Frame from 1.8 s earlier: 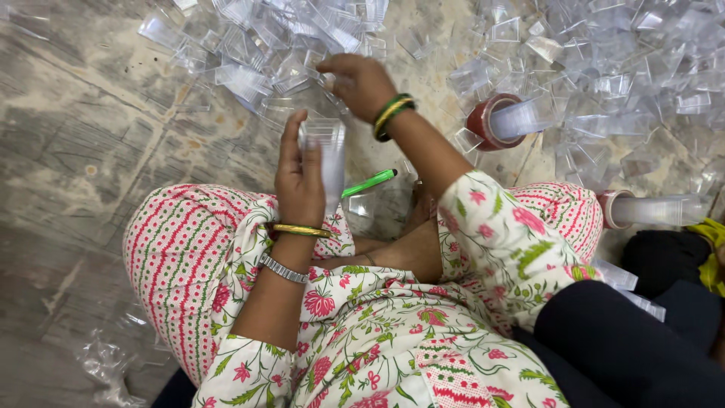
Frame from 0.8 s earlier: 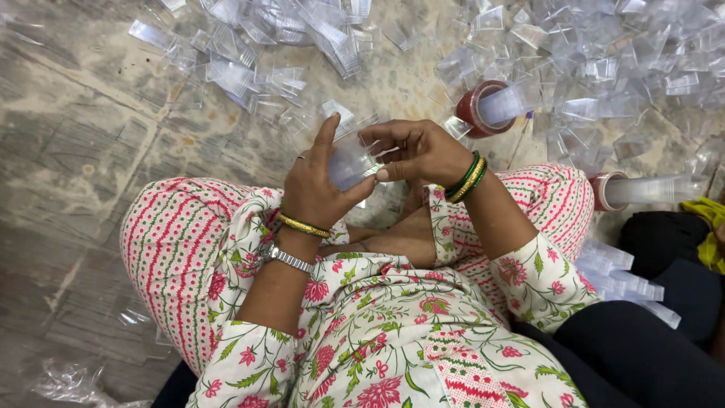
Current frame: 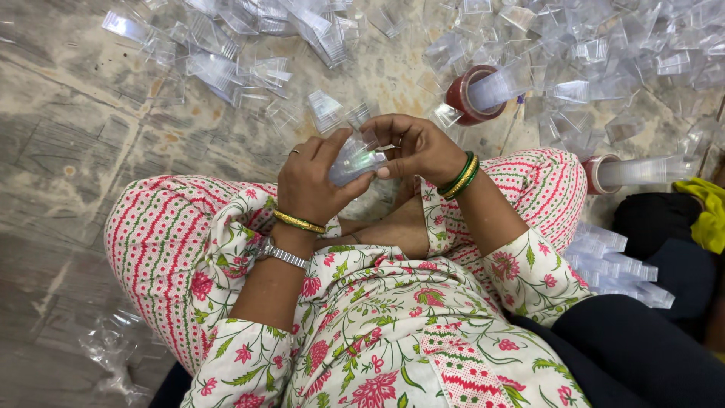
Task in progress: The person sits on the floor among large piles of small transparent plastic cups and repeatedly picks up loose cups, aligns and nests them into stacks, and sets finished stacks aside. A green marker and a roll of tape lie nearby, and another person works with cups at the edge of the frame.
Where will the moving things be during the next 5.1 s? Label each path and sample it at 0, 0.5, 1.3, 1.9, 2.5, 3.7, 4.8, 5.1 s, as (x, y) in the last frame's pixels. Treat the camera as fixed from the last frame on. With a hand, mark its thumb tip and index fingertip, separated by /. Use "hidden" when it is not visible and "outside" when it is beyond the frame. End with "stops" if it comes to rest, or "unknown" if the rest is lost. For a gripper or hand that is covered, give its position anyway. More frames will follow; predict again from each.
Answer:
tall stack of clear plastic cups: (356, 160) (333, 163) (347, 159) (359, 156) (361, 157) (343, 149) (367, 158) (350, 153)
left hand: (368, 175)/(348, 129) (361, 171)/(336, 126) (373, 176)/(326, 112) (371, 174)/(349, 134) (367, 173)/(351, 141) (345, 121)/(330, 104) (365, 144)/(356, 108) (331, 127)/(328, 104)
right hand: (382, 175)/(362, 128) (494, 71)/(530, 39) (377, 176)/(355, 121) (389, 173)/(371, 125) (388, 172)/(377, 123) (520, 62)/(558, 39) (416, 106)/(421, 109) (413, 115)/(413, 109)

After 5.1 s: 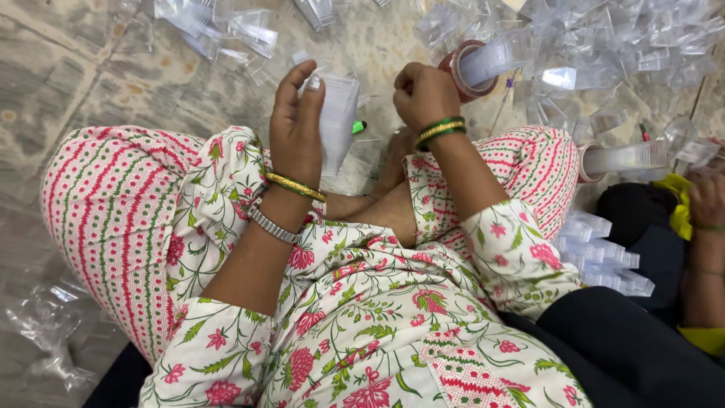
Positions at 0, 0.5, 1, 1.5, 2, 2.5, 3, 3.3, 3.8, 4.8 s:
tall stack of clear plastic cups: (335, 119) (332, 115) (346, 125) (337, 147) (314, 143) (312, 156) (323, 149) (309, 116) (324, 140) (332, 143)
left hand: (316, 87)/(314, 64) (306, 81)/(307, 60) (345, 102)/(330, 80) (312, 94)/(322, 65) (264, 85)/(314, 86) (306, 109)/(310, 98) (327, 115)/(314, 85) (295, 91)/(283, 55) (323, 102)/(308, 73) (302, 91)/(332, 72)
right hand: (402, 92)/(402, 86) (379, 130)/(379, 125) (391, 69)/(385, 58) (371, 100)/(351, 100) (355, 90)/(344, 61) (368, 87)/(358, 73) (368, 91)/(354, 78) (357, 93)/(346, 87) (375, 82)/(366, 77) (373, 84)/(363, 71)

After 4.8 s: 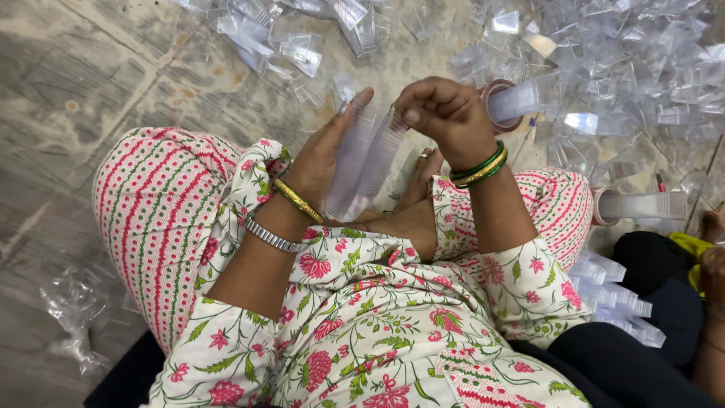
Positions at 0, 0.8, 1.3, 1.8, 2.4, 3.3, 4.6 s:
tall stack of clear plastic cups: (362, 162) (409, 140) (581, 141) (595, 265) (583, 289) hidden hidden
left hand: (341, 111)/(369, 97) (286, 96)/(322, 98) (288, 99)/(319, 99) (308, 99)/(321, 97) (309, 97)/(317, 91) (310, 101)/(317, 94) (332, 165)/(334, 143)
right hand: (408, 112)/(401, 99) (440, 101)/(405, 79) (640, 116)/(625, 91) (589, 254)/(618, 245) (560, 293)/(586, 278) (517, 294)/(525, 285) (320, 192)/(330, 126)

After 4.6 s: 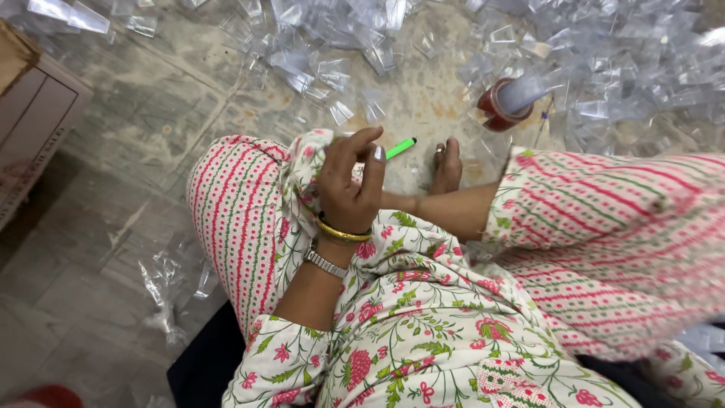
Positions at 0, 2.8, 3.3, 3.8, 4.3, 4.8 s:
left hand: (375, 152)/(376, 132) (292, 127)/(262, 124) (289, 128)/(261, 127) (274, 115)/(235, 126) (314, 157)/(279, 122) (231, 254)/(219, 244)
right hand: (360, 196)/(365, 136) (396, 13)/(405, 7) unknown

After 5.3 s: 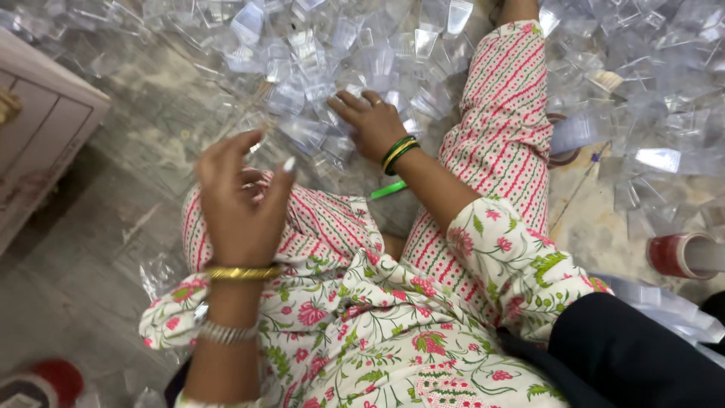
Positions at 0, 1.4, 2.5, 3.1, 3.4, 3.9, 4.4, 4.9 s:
growing stack of clear plastic cups: hidden (351, 165) (352, 159) (353, 154) (354, 157) (331, 157) (322, 155) (312, 157)
left hand: (282, 173)/(254, 139) (318, 154)/(304, 132) (365, 177)/(358, 135) (365, 171)/(346, 136) (364, 170)/(357, 136) (340, 148)/(328, 130) (311, 132)/(313, 125) (295, 122)/(303, 127)
right hand: (355, 134)/(334, 103) (361, 163)/(364, 144) (381, 153)/(377, 143) (381, 149)/(372, 144) (381, 151)/(370, 147) (400, 125)/(393, 125) (361, 156)/(362, 136) (399, 120)/(397, 107)

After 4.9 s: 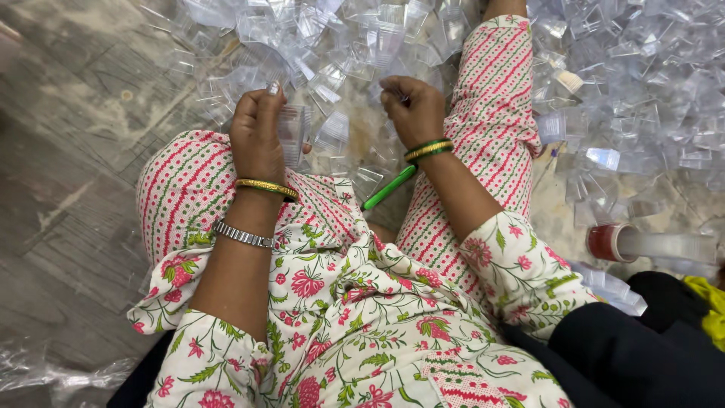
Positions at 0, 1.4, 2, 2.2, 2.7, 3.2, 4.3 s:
growing stack of clear plastic cups: (290, 134) (313, 151) (335, 135) (326, 150) (311, 146) (318, 152) (339, 146)
short stack of clear plastic cups: hidden (395, 80) (395, 80) (395, 80) (383, 101) (373, 89) (361, 117)
left hand: (272, 92)/(280, 99) (318, 122)/(307, 108) (350, 155)/(336, 96) (347, 158)/(339, 112) (306, 103)/(306, 109) (337, 132)/(323, 112) (351, 149)/(343, 110)
right hand: (379, 100)/(378, 86) (357, 115)/(353, 103) (365, 136)/(355, 125) (359, 142)/(348, 144) (386, 99)/(394, 85) (391, 87)/(384, 73) (368, 127)/(366, 119)

